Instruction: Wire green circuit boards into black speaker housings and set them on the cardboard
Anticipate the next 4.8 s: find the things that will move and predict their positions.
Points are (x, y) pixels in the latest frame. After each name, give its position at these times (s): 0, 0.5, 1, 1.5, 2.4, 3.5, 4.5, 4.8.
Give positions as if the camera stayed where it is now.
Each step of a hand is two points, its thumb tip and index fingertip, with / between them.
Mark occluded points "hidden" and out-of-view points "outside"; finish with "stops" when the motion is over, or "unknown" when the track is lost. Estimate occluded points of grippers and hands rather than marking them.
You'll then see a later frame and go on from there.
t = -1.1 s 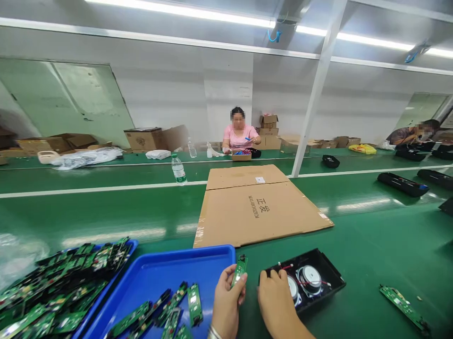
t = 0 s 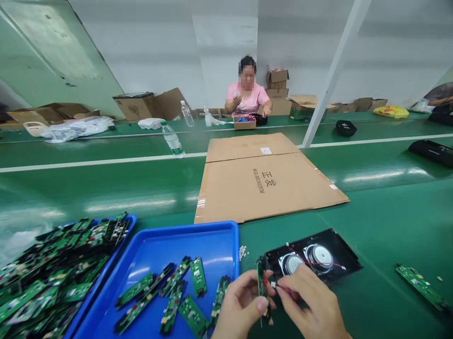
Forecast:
green circuit board: (261, 287) (266, 292) (270, 297) (272, 297) (315, 282) hidden (278, 263) (275, 265)
left hand: (266, 298)/(269, 276) (266, 289)/(277, 288) (282, 314)/(279, 296) outside/(279, 317) (330, 284)/(315, 276) unknown
right hand: (285, 286)/(280, 293) (288, 291)/(281, 294) (285, 292)/(277, 297) (289, 302)/(280, 303) (338, 259)/(335, 268) (292, 267)/(291, 275) (292, 265)/(290, 274) (288, 265)/(286, 274)

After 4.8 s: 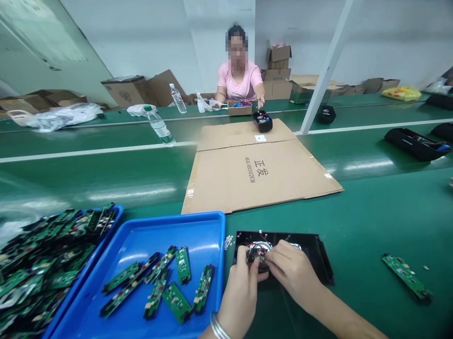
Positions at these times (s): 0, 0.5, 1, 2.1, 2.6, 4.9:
black speaker housing: (263, 121) (263, 121) (263, 121) (263, 121) (263, 121) (257, 138)
left hand: (257, 255)/(257, 255) (254, 255)/(254, 250) (252, 254)/(249, 252) (266, 253)/(262, 254) (269, 255)/(266, 254) unknown
right hand: (267, 258)/(265, 266) (265, 255)/(265, 264) (270, 234)/(270, 241) (279, 255)/(277, 266) (280, 258)/(275, 263) (261, 157)/(263, 152)

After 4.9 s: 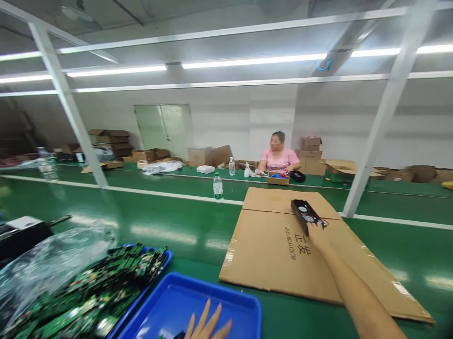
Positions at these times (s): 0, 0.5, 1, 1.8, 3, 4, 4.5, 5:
black speaker housing: (306, 216) (312, 242) (314, 244) outside outside stops
right hand: (305, 233)/(307, 227) (328, 240)/(317, 233) (330, 255)/(321, 252) outside outside outside outside outside

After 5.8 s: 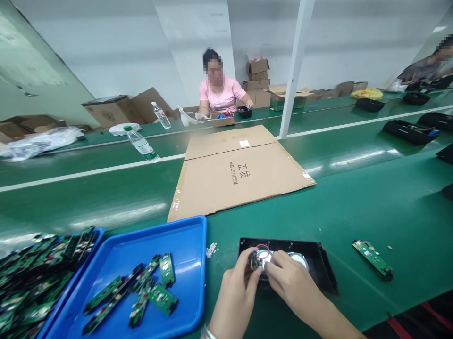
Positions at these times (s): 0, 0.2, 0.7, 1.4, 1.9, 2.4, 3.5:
green circuit board: (255, 261) (255, 260) (257, 263) (252, 263) (254, 261) (258, 263) (263, 270)
left hand: (260, 267)/(262, 253) (261, 267)/(263, 252) (263, 263)/(268, 258) (255, 262)/(259, 250) (257, 260)/(262, 253) (260, 264)/(262, 257) (263, 270)/(267, 267)
right hand: (272, 265)/(272, 278) (273, 265)/(271, 278) (271, 263)/(268, 271) (271, 264)/(268, 270) (281, 263)/(275, 265) (273, 267)/(269, 274) (277, 270)/(274, 276)

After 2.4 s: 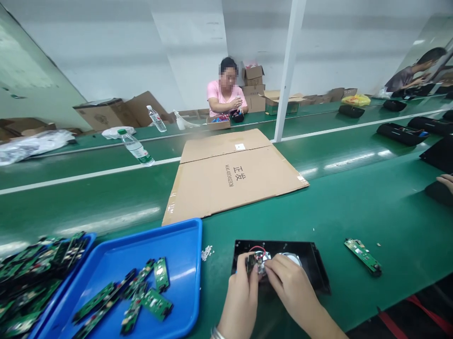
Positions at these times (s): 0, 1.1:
left hand: (255, 264)/(257, 258) (257, 271)/(262, 267)

